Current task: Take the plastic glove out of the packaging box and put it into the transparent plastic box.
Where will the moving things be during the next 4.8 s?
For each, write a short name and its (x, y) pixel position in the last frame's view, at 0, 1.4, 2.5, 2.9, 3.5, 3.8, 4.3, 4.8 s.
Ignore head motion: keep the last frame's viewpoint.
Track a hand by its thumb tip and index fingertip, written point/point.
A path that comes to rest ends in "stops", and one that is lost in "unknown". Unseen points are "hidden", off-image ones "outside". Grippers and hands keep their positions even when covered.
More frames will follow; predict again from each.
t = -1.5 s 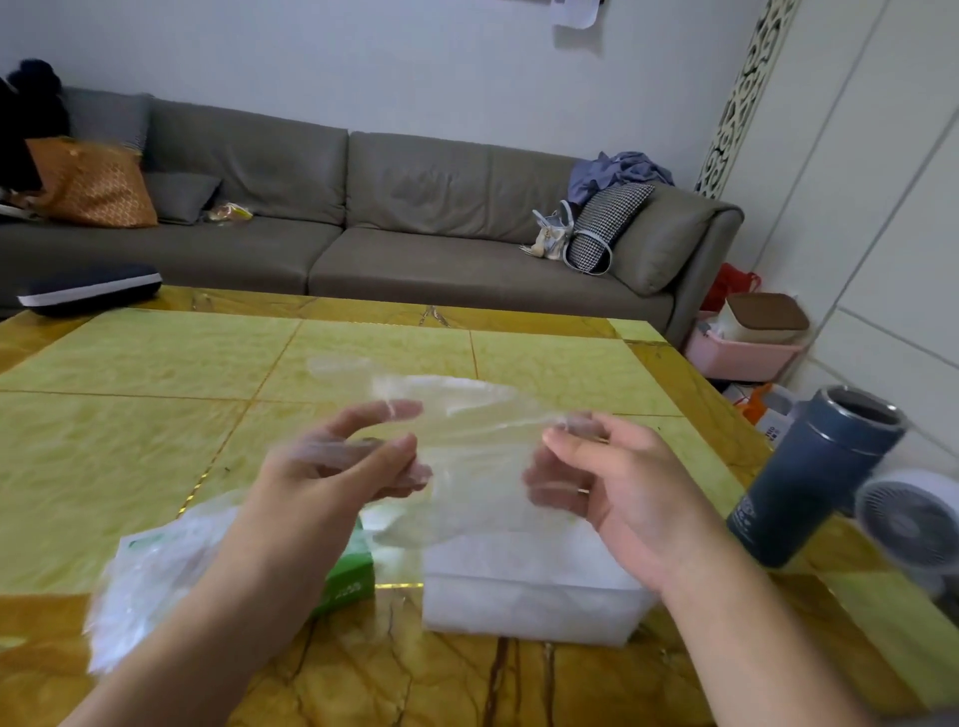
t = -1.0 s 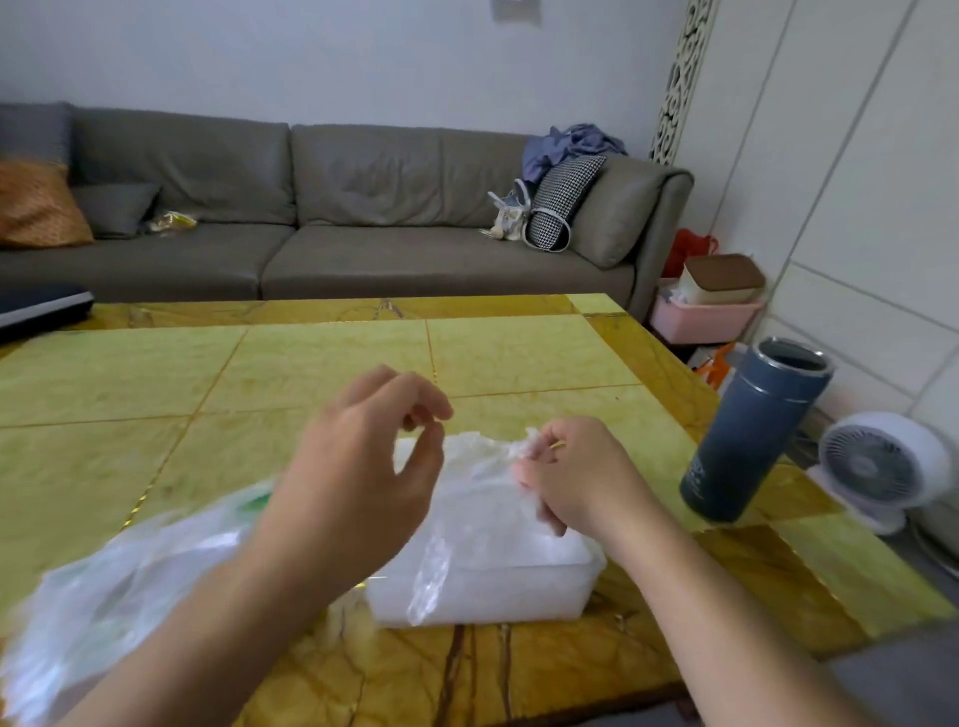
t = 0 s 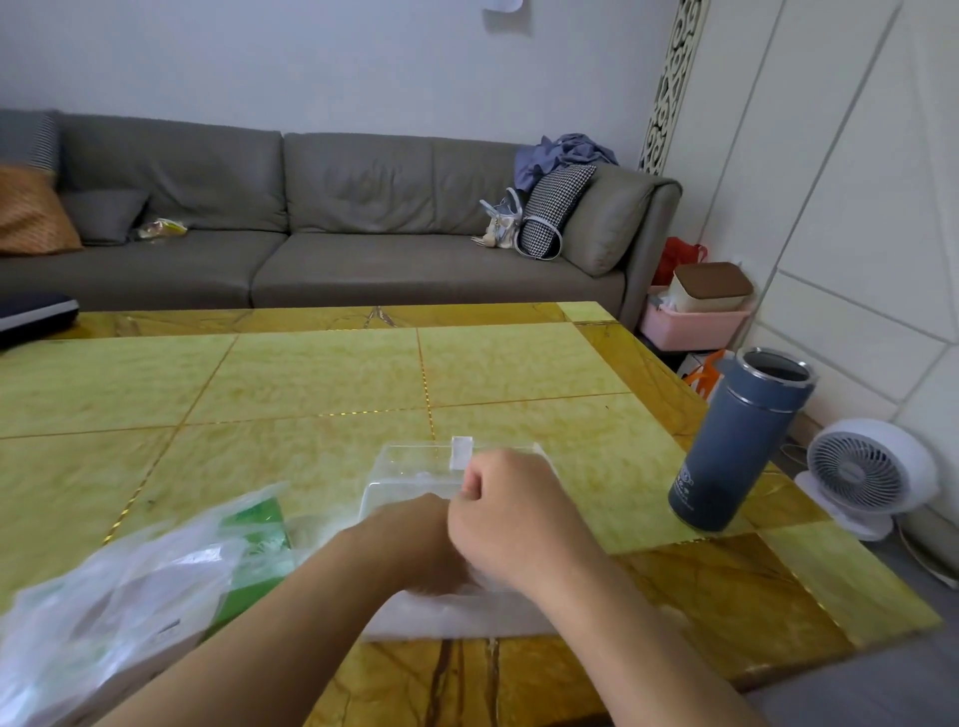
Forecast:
clear plastic glove: (468, 577) (475, 556) hidden hidden hidden hidden hidden hidden
clear plastic glove: (132, 597) (132, 597) (203, 561) (165, 451) (286, 477) (306, 472) (321, 461) (341, 466)
left hand: (470, 570)/(453, 567) (451, 570)/(440, 565) (164, 615)/(154, 591) (109, 449)/(154, 448) (240, 513)/(277, 458) (258, 472)/(267, 478) (220, 513)/(246, 462) (217, 492)/(237, 485)
right hand: (485, 505)/(485, 511) (498, 582)/(510, 586) (452, 493)/(418, 508) (443, 470)/(412, 477) (328, 495)/(341, 455) (346, 474)/(340, 449) (367, 455)/(370, 451) (391, 440)/(391, 446)

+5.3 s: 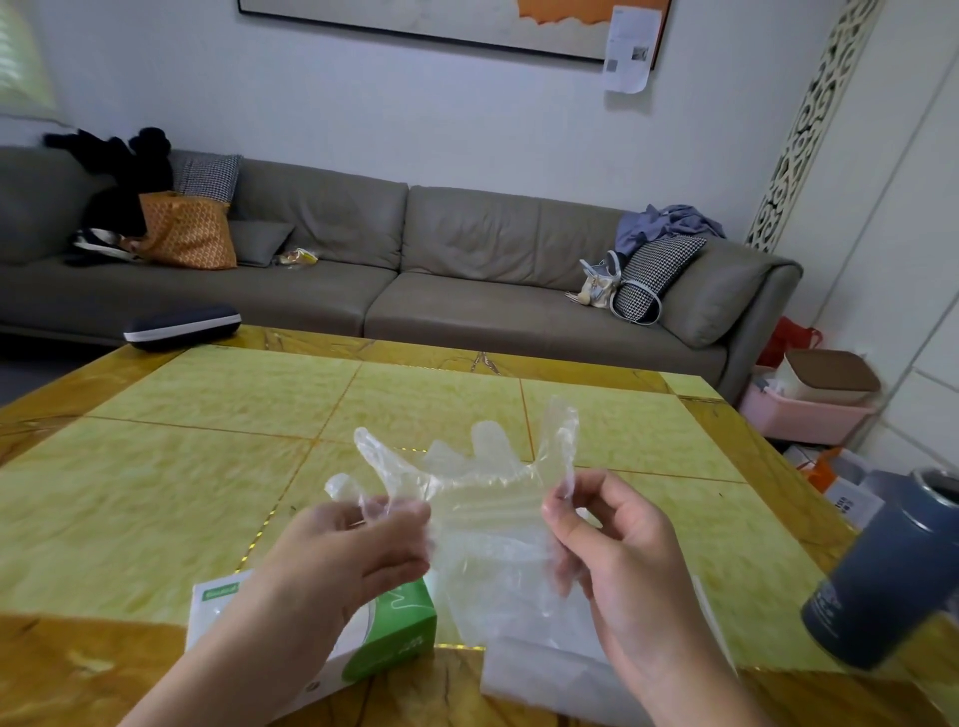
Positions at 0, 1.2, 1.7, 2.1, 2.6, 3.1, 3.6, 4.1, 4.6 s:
clear plastic glove: (491, 517) (504, 526) (515, 524) (492, 525) (647, 436) (577, 578) (611, 608) (605, 637) (602, 635)
left hand: (422, 509)/(413, 521) (388, 506)/(390, 499) (379, 490)/(421, 502) (408, 526)/(422, 487) (437, 515)/(450, 438) (569, 543)/(615, 539) (593, 596)/(577, 615) (587, 622)/(573, 609) (576, 656)/(558, 647)
right hand: (546, 509)/(554, 515) (560, 503)/(567, 510) (558, 510)/(561, 506) (541, 508)/(530, 533) (698, 446)/(689, 438) (649, 604)/(610, 629) (683, 640)/(625, 642) (681, 668)/(652, 679) (657, 657)/(659, 656)

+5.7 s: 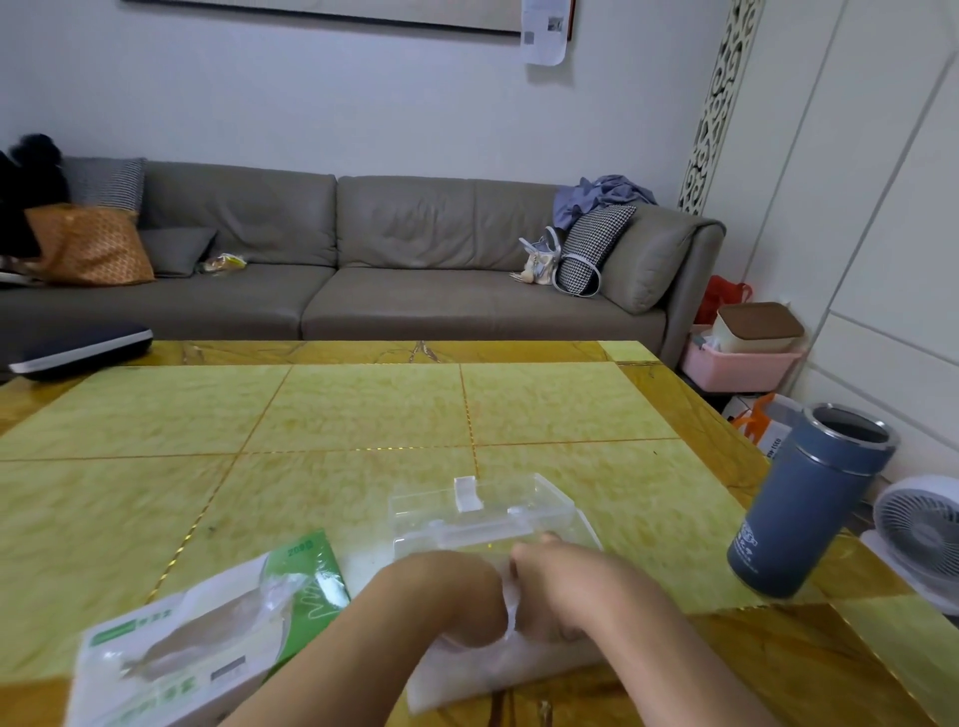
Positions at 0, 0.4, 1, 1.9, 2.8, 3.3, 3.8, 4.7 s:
clear plastic glove: hidden hidden hidden (243, 546) (312, 529) (326, 520) (355, 532) (371, 618)
green and white glove box: (207, 642) (207, 642) (214, 650) (209, 664) (224, 651) stops
left hand: (482, 613)/(478, 606) (360, 537)/(385, 529) (267, 566)/(261, 599) (266, 591)/(234, 571) (311, 554)/(349, 525) (346, 523)/(371, 547) (240, 470)/(340, 531) (324, 555)/(316, 457)
right hand: (551, 610)/(528, 571) (543, 551)/(512, 551) (454, 549)/(426, 523) (306, 707)/(250, 623) (334, 541)/(342, 536) (355, 543)/(388, 553) (393, 514)/(399, 520) (357, 520)/(357, 545)

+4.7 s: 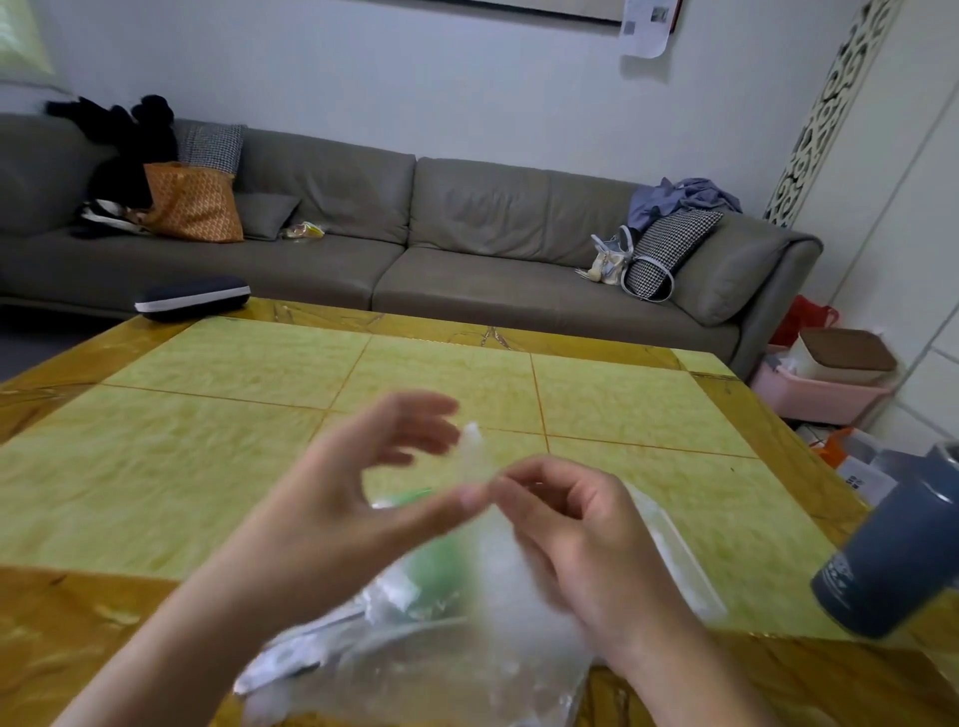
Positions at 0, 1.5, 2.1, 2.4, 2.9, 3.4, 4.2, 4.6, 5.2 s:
clear plastic glove: (502, 577) (606, 562) (602, 617) (593, 585) (595, 583) hidden hidden hidden hidden
clear plastic glove: hidden hidden hidden hidden hidden hidden (378, 550) (374, 557) (361, 531)
green and white glove box: (360, 600) (360, 600) (360, 600) (360, 600) (360, 600) (360, 600) (340, 581) (338, 591) (329, 593)
left hand: (482, 510)/(466, 420) (576, 583)/(579, 558) (582, 588)/(577, 580) (582, 609)/(574, 577) (579, 603)/(574, 561) (528, 546)/(571, 534) (384, 525)/(332, 556) (330, 541)/(361, 547) (335, 539)/(298, 560)
right hand: (492, 484)/(488, 508) (619, 528)/(629, 512) (626, 542)/(616, 534) (624, 598)/(624, 595) (618, 628)/(600, 556) (627, 540)/(616, 552) outside/(398, 657) (409, 645)/(378, 577) (409, 650)/(356, 557)

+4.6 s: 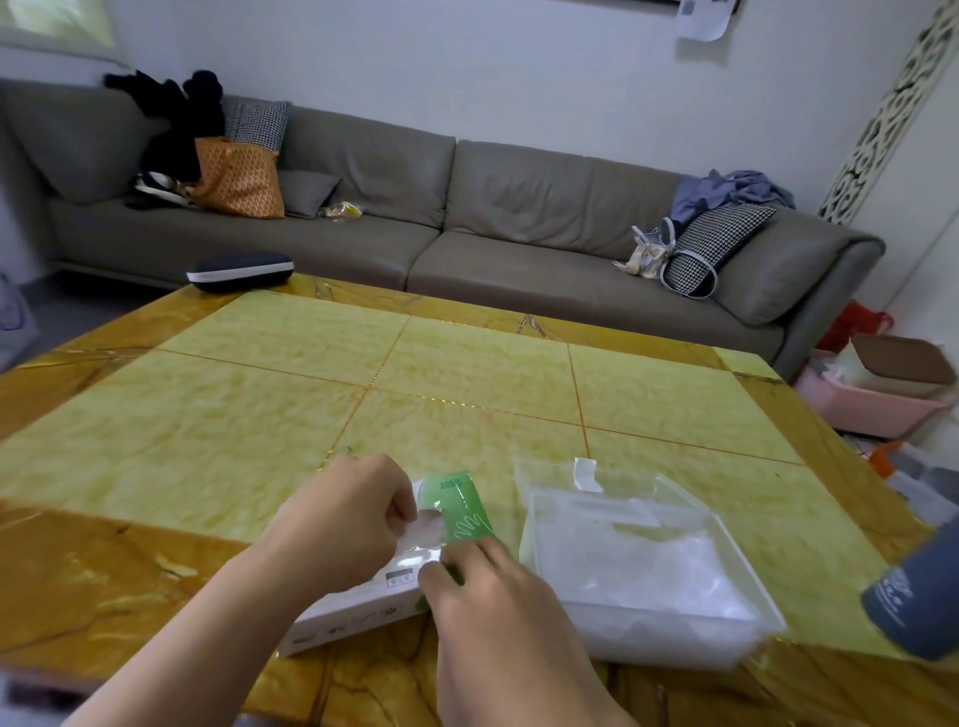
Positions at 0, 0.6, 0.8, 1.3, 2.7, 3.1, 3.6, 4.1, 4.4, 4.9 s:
clear plastic glove: (420, 532) (410, 506) (423, 507) (402, 418) (513, 481) (535, 498) (543, 496) (524, 512) (527, 505) (618, 431)
green and white glove box: (393, 562) (384, 562) (387, 566) (377, 564) (413, 560) stops
left hand: (379, 513)/(407, 521) (384, 512)/(350, 529) (398, 502)/(410, 524) (395, 391)/(410, 406) (440, 431)/(466, 441) (453, 446)/(482, 457) (459, 446)/(481, 459) (440, 443)/(460, 442) (422, 434)/(452, 436) (534, 404)/(554, 383)
right hand: (455, 621)/(425, 552) (455, 626)/(406, 531) (464, 625)/(415, 546) (441, 630)/(405, 552) (615, 435)/(578, 471) (604, 461)/(622, 456) (610, 444)/(609, 450) (570, 496)/(568, 491) (587, 493)/(581, 489) (685, 439)/(676, 428)

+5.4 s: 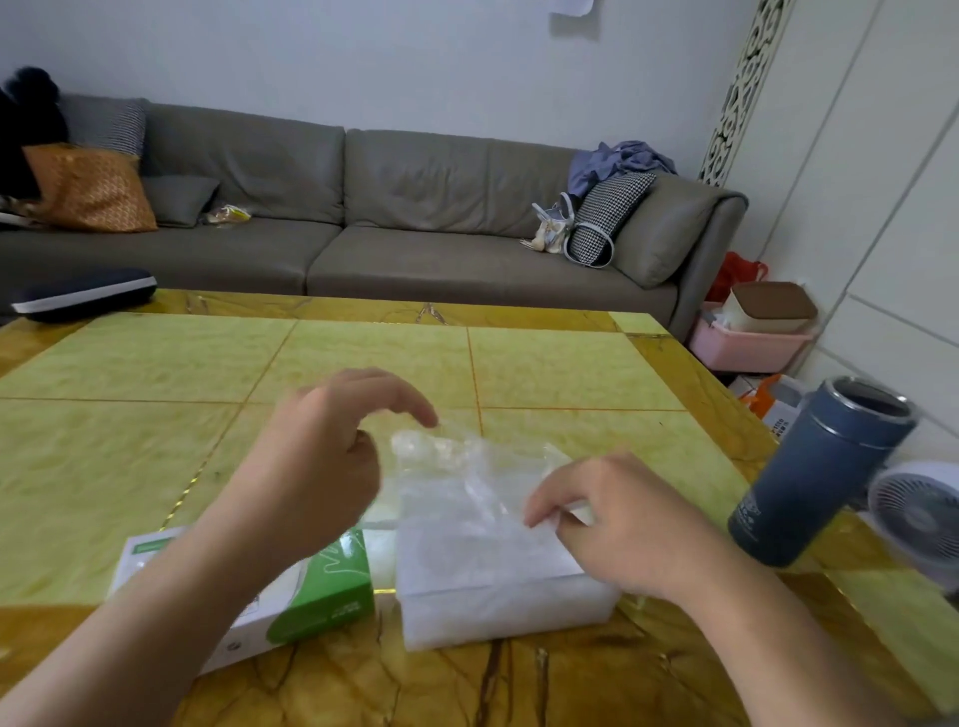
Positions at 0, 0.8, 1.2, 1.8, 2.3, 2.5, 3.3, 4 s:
clear plastic glove: (479, 495) (524, 553) (518, 551) (523, 562) (514, 553) hidden hidden hidden
clear plastic glove: hidden hidden hidden hidden hidden hidden (284, 558) (270, 533)
green and white glove box: (252, 597) (252, 597) (252, 597) (252, 597) (252, 597) (252, 597) (232, 581) (220, 596)
left hand: (349, 434)/(437, 422) (483, 563)/(485, 556) (502, 567)/(493, 553) (490, 555)/(500, 551) (478, 568)/(477, 559) (463, 523)/(507, 509) (281, 534)/(239, 560) (274, 483)/(264, 493)
right hand: (556, 509)/(521, 524) (566, 545)/(581, 564) (551, 546)/(552, 555) (531, 581)/(522, 534) (538, 585)/(544, 547) (556, 535)/(541, 530) (318, 719)/(301, 631) (317, 653)/(287, 581)

